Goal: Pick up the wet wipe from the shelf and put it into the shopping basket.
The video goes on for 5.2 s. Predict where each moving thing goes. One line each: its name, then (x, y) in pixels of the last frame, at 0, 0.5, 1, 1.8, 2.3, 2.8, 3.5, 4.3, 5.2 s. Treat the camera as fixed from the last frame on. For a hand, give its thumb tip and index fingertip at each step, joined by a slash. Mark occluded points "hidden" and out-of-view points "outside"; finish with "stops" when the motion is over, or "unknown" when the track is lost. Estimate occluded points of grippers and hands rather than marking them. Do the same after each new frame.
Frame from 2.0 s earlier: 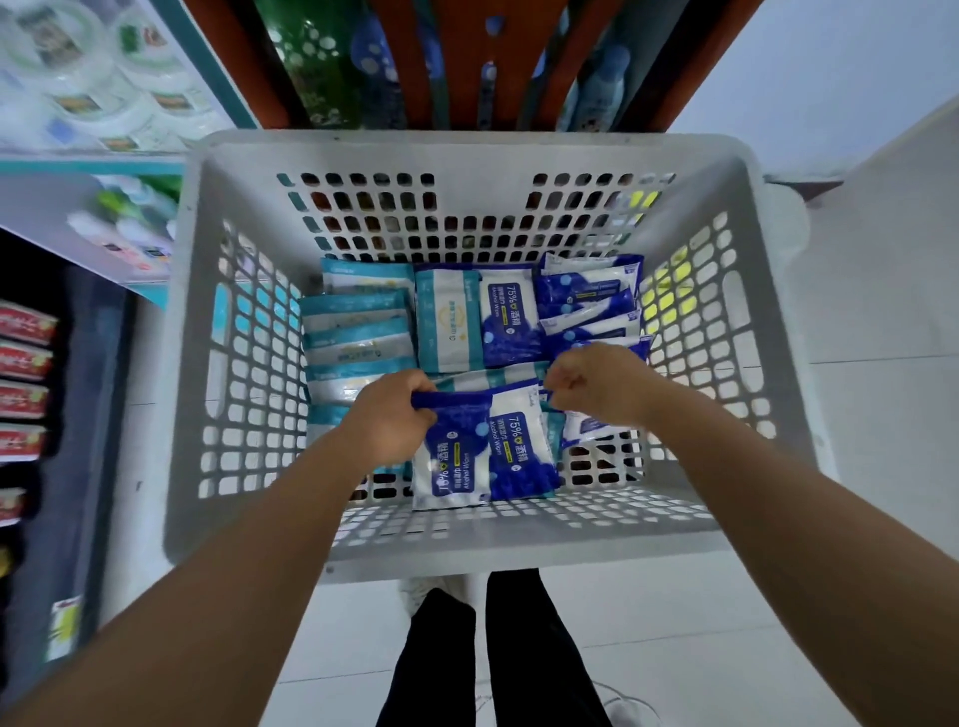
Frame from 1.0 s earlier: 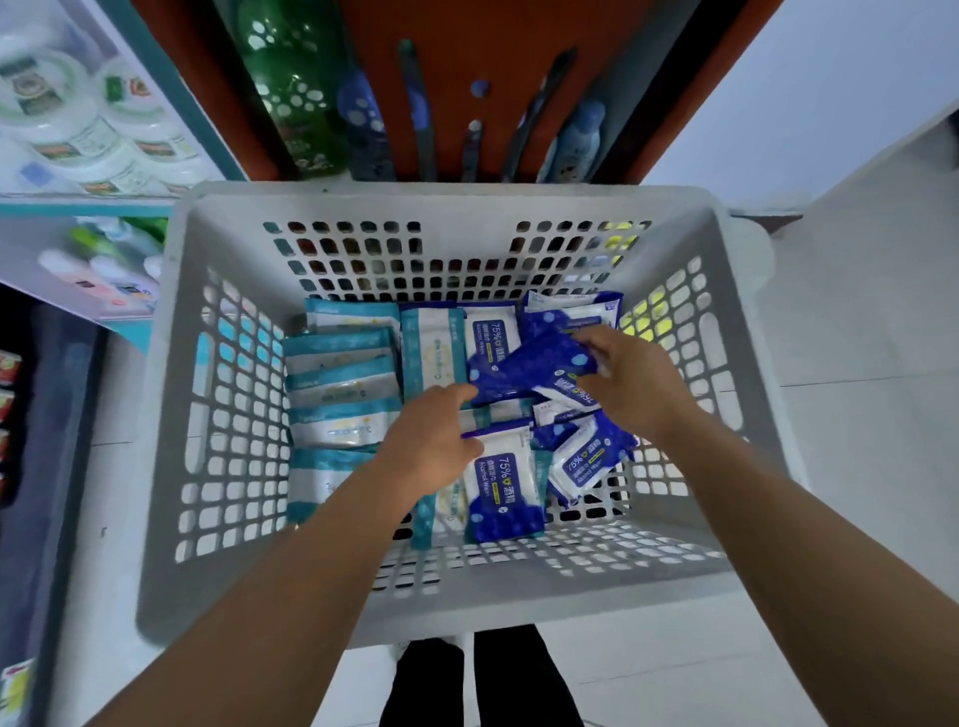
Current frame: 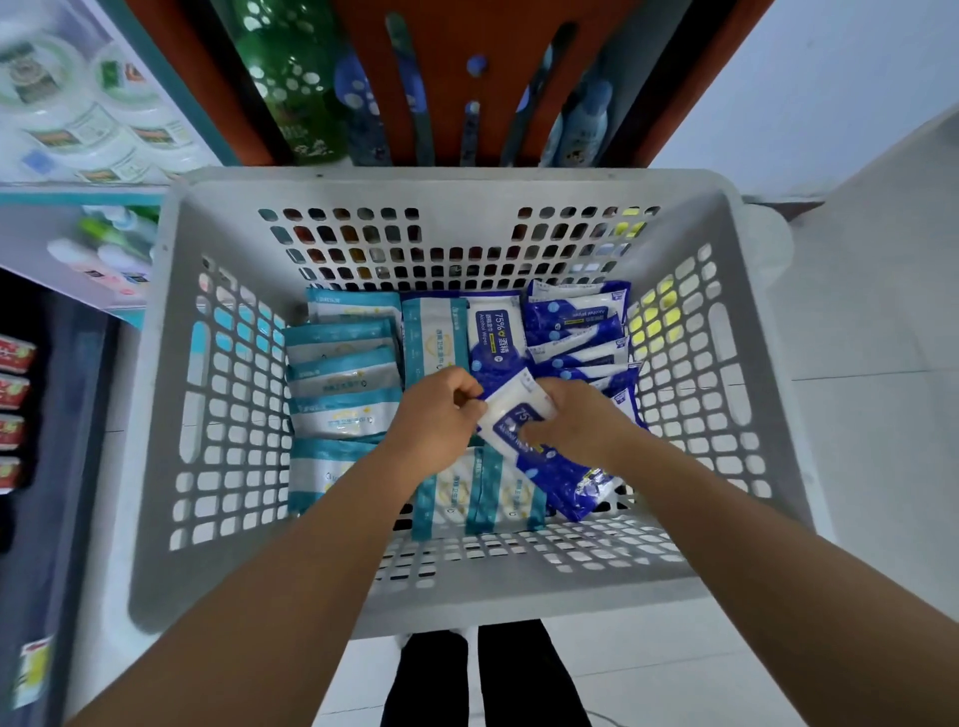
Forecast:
blue alcohol wipe pack: (536, 442) (581, 417) hidden hidden hidden hidden hidden hidden hidden
teal and white wipe pack: hidden (492, 413) (472, 428) (423, 362) (340, 334) (363, 341) hidden hidden hidden
teal and white wipe pack: (436, 339) (436, 339) (436, 339) (436, 339) (436, 339) (426, 342) (363, 335) (324, 342) (324, 342)
teal and white wipe pack: (506, 492) (506, 492) (506, 492) (506, 492) (506, 492) (506, 492) (506, 492) (506, 492) (483, 453)
teal and white wipe pack: (445, 495) (445, 495) (445, 495) (445, 495) (445, 495) (445, 495) (445, 495) (445, 495) (438, 472)
left hand: (482, 397)/(480, 399) (455, 435)/(467, 399) (428, 455)/(431, 450) (381, 370)/(376, 330) (342, 335)/(355, 284) (386, 364)/(371, 301) (313, 337)/(315, 299) (447, 439)/(459, 392) (423, 428)/(423, 436)
right hand: (521, 426)/(517, 410) (586, 435)/(568, 418) (522, 450)/(517, 450) (473, 355)/(469, 334) (441, 360)/(461, 339) (430, 357)/(461, 343) (401, 325)/(402, 311) (496, 435)/(485, 404) (487, 408)/(488, 406)

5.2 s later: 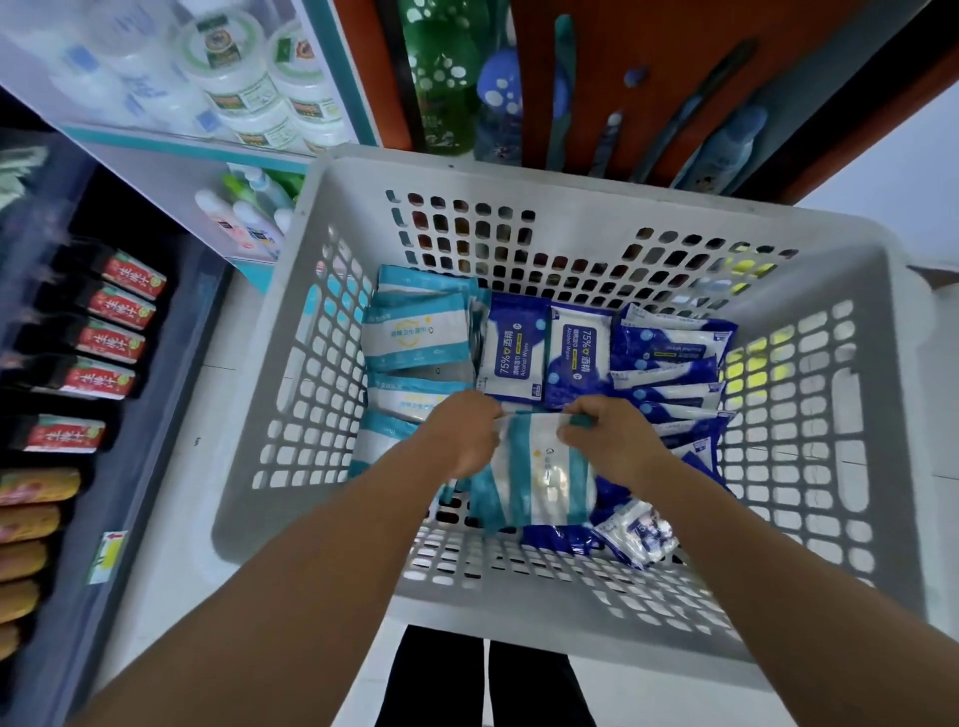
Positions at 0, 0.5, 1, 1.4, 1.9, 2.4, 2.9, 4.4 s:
teal and white wipe pack: (542, 468) (458, 385) (427, 390) (445, 400) (434, 423) (426, 403) hidden hidden
teal and white wipe pack: (502, 477) (417, 378) hidden hidden hidden hidden hidden hidden
teal and white wipe pack: hidden (492, 472) (492, 472) (492, 472) (492, 472) (492, 456) (486, 310) (426, 298)
left hand: (491, 428)/(489, 436) (392, 391)/(367, 342) (381, 382)/(381, 363) (406, 401)/(428, 331) (409, 382)/(414, 352) (394, 405)/(415, 364) (421, 382)/(414, 321) (526, 384)/(504, 334)
right hand: (558, 424)/(560, 421) (477, 348)/(475, 339) (456, 392)/(460, 379) (457, 401)/(474, 378) (466, 390)/(467, 363) (504, 414)/(503, 409) (523, 310)/(528, 307) (562, 366)/(599, 359)

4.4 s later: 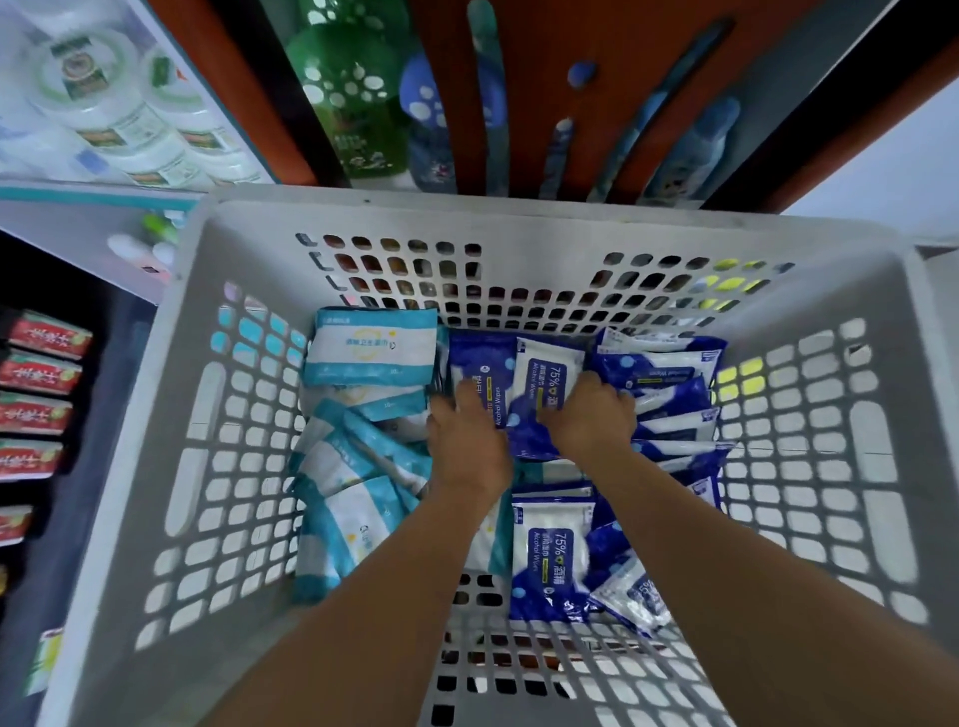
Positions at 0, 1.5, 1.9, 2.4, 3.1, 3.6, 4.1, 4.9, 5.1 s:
blue alcohol wipe pack: (542, 393) (650, 369) (657, 379) stops
blue alcohol wipe pack: (550, 559) (550, 559) (550, 559) (550, 559) (568, 460) (636, 501) hidden hidden hidden
teal and white wipe pack: hidden hidden hidden hidden (562, 551) (562, 551) (556, 529) (511, 503) (464, 442)
left hand: (497, 433)/(467, 376) (611, 427)/(615, 358) (528, 467)/(533, 424) (529, 515)/(525, 479) (512, 446)/(503, 446) (513, 501)/(502, 460) (499, 523)/(475, 456) (504, 454)/(490, 439) (432, 421)/(423, 422)
right hand: (538, 405)/(578, 391) (675, 410)/(653, 341) (574, 437)/(576, 412) (560, 497)/(546, 473) (570, 444)/(560, 405) (654, 553)/(630, 502) (575, 483)/(553, 430) (515, 428)/(520, 415) (489, 448)/(508, 425)

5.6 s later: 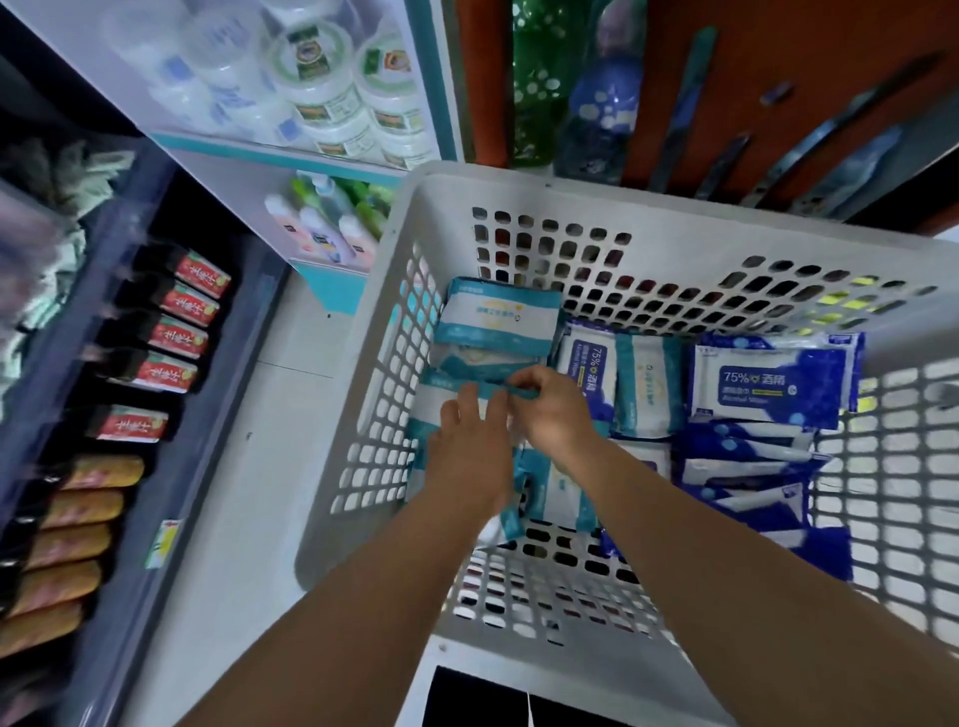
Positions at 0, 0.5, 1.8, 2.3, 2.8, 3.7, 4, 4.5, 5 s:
blue alcohol wipe pack: (766, 385) (766, 385) (766, 385) (766, 385) (766, 385) hidden hidden (707, 371) (716, 391)
teal and white wipe pack: (468, 408) (483, 420) (461, 424) stops
teal and white wipe pack: (649, 385) (649, 385) (620, 366) (644, 372) (625, 369) (490, 349) stops
blue alcohol wipe pack: (587, 370) (587, 370) (587, 370) (615, 359) (639, 456) (632, 425) (725, 391) (729, 418) (751, 432)
left hand: (492, 465)/(495, 378) (475, 435)/(474, 370) (596, 385)/(569, 348) (621, 392)/(609, 366) (631, 416)/(603, 384) (602, 422)/(599, 401) (662, 391)/(649, 367) (678, 429)/(653, 362) (687, 422)/(671, 398)
right hand: (504, 393)/(505, 386) (522, 408)/(509, 410) (611, 386)/(615, 364) (638, 385)/(658, 377) (650, 397)/(640, 337) (644, 387)/(636, 373) (767, 365)/(773, 374) (790, 401)/(765, 393) (826, 442)/(802, 415)

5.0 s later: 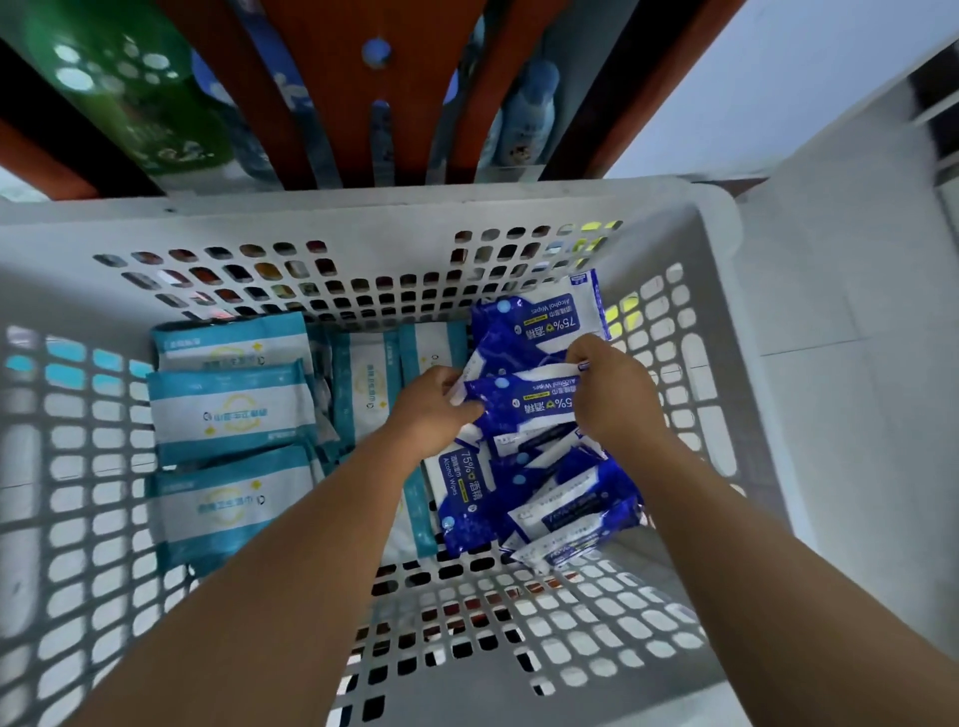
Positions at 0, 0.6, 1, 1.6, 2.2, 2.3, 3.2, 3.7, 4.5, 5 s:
blue alcohol wipe pack: (499, 360) (515, 341) (531, 357) (543, 361) (552, 363) stops
blue alcohol wipe pack: (524, 402) (547, 402) (546, 424) (546, 424) (546, 424) (546, 424) (546, 424) (546, 424) hidden hidden
teal and white wipe pack: (408, 522) (408, 522) (408, 522) (408, 522) (408, 522) (398, 531) (273, 454) (245, 463) stops
blue alcohol wipe pack: (463, 492) (463, 492) (463, 492) (463, 492) (463, 492) (462, 495) (385, 463) (400, 417) (546, 416) (567, 414)
left hand: (482, 401)/(465, 378) (472, 358)/(484, 337) (520, 365)/(500, 319) (523, 411)/(495, 372) (377, 487)/(390, 429) (372, 484)/(388, 442) (246, 490)/(243, 376) (364, 459)/(316, 378) (511, 427)/(501, 388) (410, 463)/(388, 392)
right hand: (593, 379)/(570, 360) (610, 390)/(601, 343) (567, 394)/(558, 319) (542, 404)/(527, 328) (457, 450)/(423, 403) (458, 452)/(429, 419) (401, 419)/(406, 415) (427, 377)/(414, 363) (592, 403)/(578, 381) (445, 425)/(433, 384)

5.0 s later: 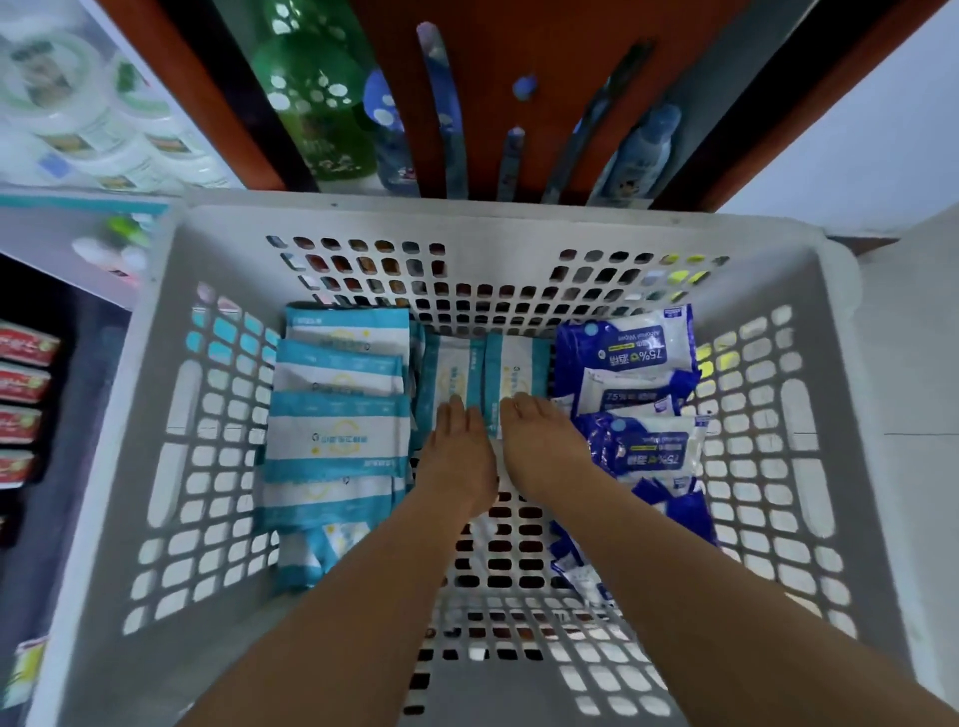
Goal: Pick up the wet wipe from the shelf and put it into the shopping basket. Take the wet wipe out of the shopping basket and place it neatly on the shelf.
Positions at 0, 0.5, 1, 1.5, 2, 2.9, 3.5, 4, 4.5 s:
teal and white wipe pack: (339, 372) (339, 372) (339, 372) (339, 372) (339, 372) (338, 375) (335, 387) outside hidden
teal and white wipe pack: (451, 381) (461, 404) (454, 398) (469, 398) (417, 374) (299, 475) (263, 514) outside hidden
teal and white wipe pack: (517, 378) (519, 402) (510, 397) (482, 398) (426, 370) hidden hidden hidden hidden
left hand: (477, 464)/(466, 394) (473, 501)/(468, 423) (492, 458)/(473, 400) (480, 421)/(441, 363) (418, 395)/(407, 379) (307, 501)/(287, 481) (272, 519)/(248, 501) outside unknown
right hand: (516, 434)/(509, 393) (511, 471)/(508, 434) (484, 451)/(498, 396) (500, 416)/(482, 394) (437, 385)/(443, 356) (360, 412)/(377, 380) (338, 402)/(346, 380) outside unknown

